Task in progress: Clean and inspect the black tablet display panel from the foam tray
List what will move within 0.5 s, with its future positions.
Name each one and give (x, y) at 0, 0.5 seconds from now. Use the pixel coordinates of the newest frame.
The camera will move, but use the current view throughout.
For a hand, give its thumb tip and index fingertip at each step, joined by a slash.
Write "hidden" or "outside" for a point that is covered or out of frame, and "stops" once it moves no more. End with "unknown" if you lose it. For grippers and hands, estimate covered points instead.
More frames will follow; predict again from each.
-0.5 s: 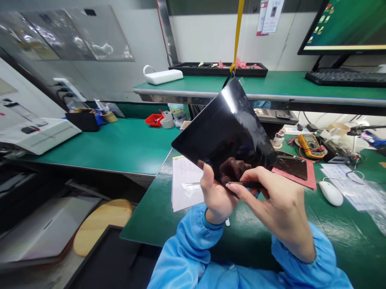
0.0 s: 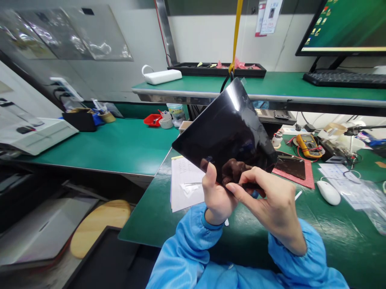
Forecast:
right hand: (228, 180)/(240, 188) (227, 190)/(237, 189)

